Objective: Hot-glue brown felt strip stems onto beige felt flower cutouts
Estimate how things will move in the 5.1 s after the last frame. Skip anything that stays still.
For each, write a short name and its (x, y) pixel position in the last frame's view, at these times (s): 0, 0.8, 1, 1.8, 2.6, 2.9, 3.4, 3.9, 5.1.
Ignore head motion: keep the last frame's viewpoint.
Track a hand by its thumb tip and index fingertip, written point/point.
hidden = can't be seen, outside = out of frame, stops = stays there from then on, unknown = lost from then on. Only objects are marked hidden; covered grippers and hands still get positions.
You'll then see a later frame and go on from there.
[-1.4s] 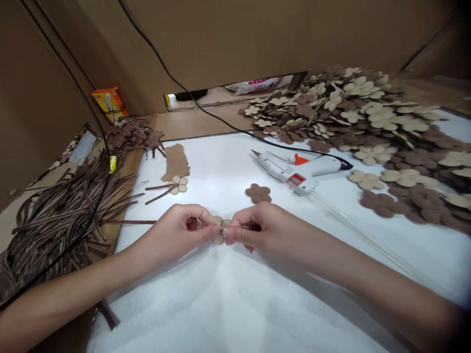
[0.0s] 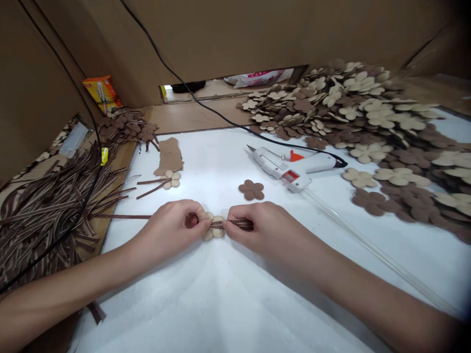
beige felt flower: (214, 227) (214, 226) (214, 226) (212, 227) (210, 226) (208, 227) (203, 220) (207, 221) (212, 219)
brown felt strip: (231, 224) (231, 226) (231, 226) (228, 230) (232, 233) (229, 236) (230, 240) (232, 250) (225, 226)
left hand: (209, 222)/(207, 231) (207, 225)/(202, 232) (208, 226)/(202, 234) (204, 225)/(207, 223) (206, 223)/(204, 222) (208, 216)/(201, 216) (210, 228)/(202, 230) (212, 219)/(204, 233) (212, 221)/(204, 234)
right hand: (232, 226)/(250, 234) (231, 227)/(249, 238) (232, 228)/(249, 239) (235, 231)/(250, 252) (249, 228)/(267, 233) (229, 210)/(226, 206) (214, 221)/(218, 226) (210, 218)/(218, 228) (209, 227)/(218, 228)

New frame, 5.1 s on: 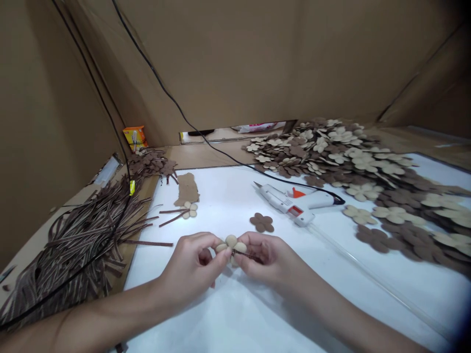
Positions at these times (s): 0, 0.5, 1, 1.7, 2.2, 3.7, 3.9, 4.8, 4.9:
beige felt flower: (231, 248) (235, 253) (235, 253) (236, 254) (236, 258) (225, 247) stops
brown felt strip: (243, 256) (253, 258) (252, 259) (255, 261) (240, 261) (239, 267) (240, 262) stops
left hand: (231, 250)/(224, 263) (233, 255)/(225, 270) (237, 255)/(227, 270) (237, 254)/(222, 271) (234, 252)/(224, 273) (228, 242)/(221, 258) stops
right hand: (230, 255)/(236, 258) (232, 262)/(244, 263) (232, 265)/(242, 263) (232, 264)/(239, 264) (232, 265)/(243, 268) (238, 250)/(244, 268) (243, 250)/(247, 268) stops

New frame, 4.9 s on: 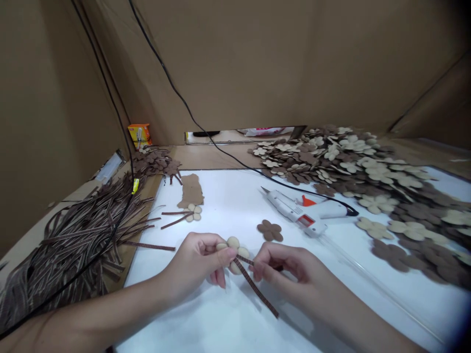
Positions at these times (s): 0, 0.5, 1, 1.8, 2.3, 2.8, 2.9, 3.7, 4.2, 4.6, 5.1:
brown felt strip: (252, 277) (256, 270) (250, 267) (248, 265) (249, 262) (248, 265) (248, 266) (257, 263) (255, 260) (252, 266) (251, 268)
left hand: (239, 249)/(231, 268) (240, 250)/(232, 267) (241, 247)/(233, 265) (238, 244)/(229, 261) (226, 229)/(238, 261) (237, 242)/(229, 257) (238, 242)/(230, 256) (238, 247)/(233, 254) (237, 242)/(227, 258) (238, 246)/(227, 260) (238, 248)/(230, 260)
right hand: (252, 259)/(258, 280) (243, 270)/(258, 295) (243, 265)/(256, 294) (242, 268)/(256, 296) (250, 263)/(260, 291) (251, 264)/(256, 294) (251, 267)/(254, 296) (244, 259)/(255, 276) (246, 266)/(254, 283) (248, 263)/(253, 274) (251, 246)/(260, 269)

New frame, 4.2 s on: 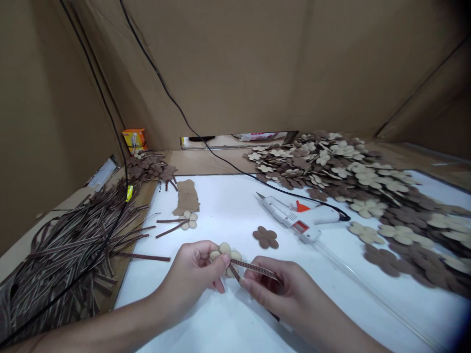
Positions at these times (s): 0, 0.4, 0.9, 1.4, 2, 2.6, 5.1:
beige felt flower: (226, 260) (227, 261) (225, 263) (231, 271) (227, 260) (195, 233) hidden
brown felt strip: (251, 270) (249, 276) (247, 278) (257, 279) (254, 287) (211, 256) hidden
left hand: (233, 251)/(223, 268) (234, 255)/(223, 270) (234, 257)/(226, 270) (241, 270)/(230, 279) (231, 259)/(224, 267) (189, 227)/(204, 238) (181, 251)/(193, 260)
right hand: (242, 276)/(250, 294) (244, 272)/(250, 284) (247, 256)/(256, 278) (241, 281)/(258, 302) (248, 267)/(259, 294) (269, 237)/(260, 261) unknown

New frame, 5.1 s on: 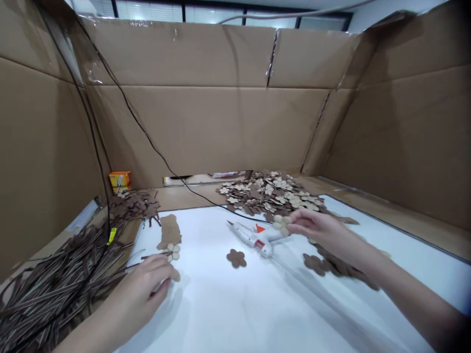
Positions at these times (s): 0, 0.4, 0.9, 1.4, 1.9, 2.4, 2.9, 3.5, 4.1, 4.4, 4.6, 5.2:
white hot glue gun: (258, 237) (256, 238) (255, 238) (268, 279) (270, 298) (270, 297) (270, 297) (271, 298) (267, 289) (275, 249) (267, 240) (261, 242)
beige felt flower: hidden (208, 295) (209, 295) (203, 280) (205, 280) hidden hidden (206, 283) (207, 283) (206, 284) (203, 277) (203, 277)
left hand: (167, 278)/(178, 286) (175, 305)/(194, 304) (189, 333)/(216, 303) (190, 326)/(209, 290) (190, 321)/(208, 291) unknown

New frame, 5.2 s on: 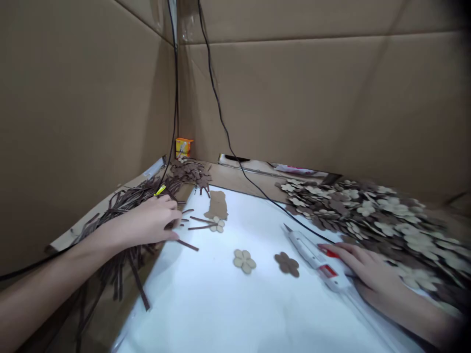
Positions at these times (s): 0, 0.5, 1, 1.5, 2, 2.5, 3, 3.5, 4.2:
brown felt strip: hidden (192, 202) (252, 255) (239, 251) (247, 259) (254, 270) (244, 277) (245, 270) (250, 312)
left hand: (181, 235)/(179, 230) (188, 208)/(182, 216) (252, 260)/(242, 270) (241, 247)/(235, 256) (252, 258)/(249, 268) (259, 278)/(259, 261) (262, 286)/(246, 258) (238, 260)/(241, 240) (237, 277)/(257, 256)
right hand: (356, 275)/(322, 248) (337, 261)/(308, 248) (249, 288)/(229, 276) (258, 265)/(247, 261) (250, 268)/(249, 267) (253, 268)/(250, 265) (271, 278)/(256, 249) (266, 264)/(266, 278) (242, 298)/(236, 303)

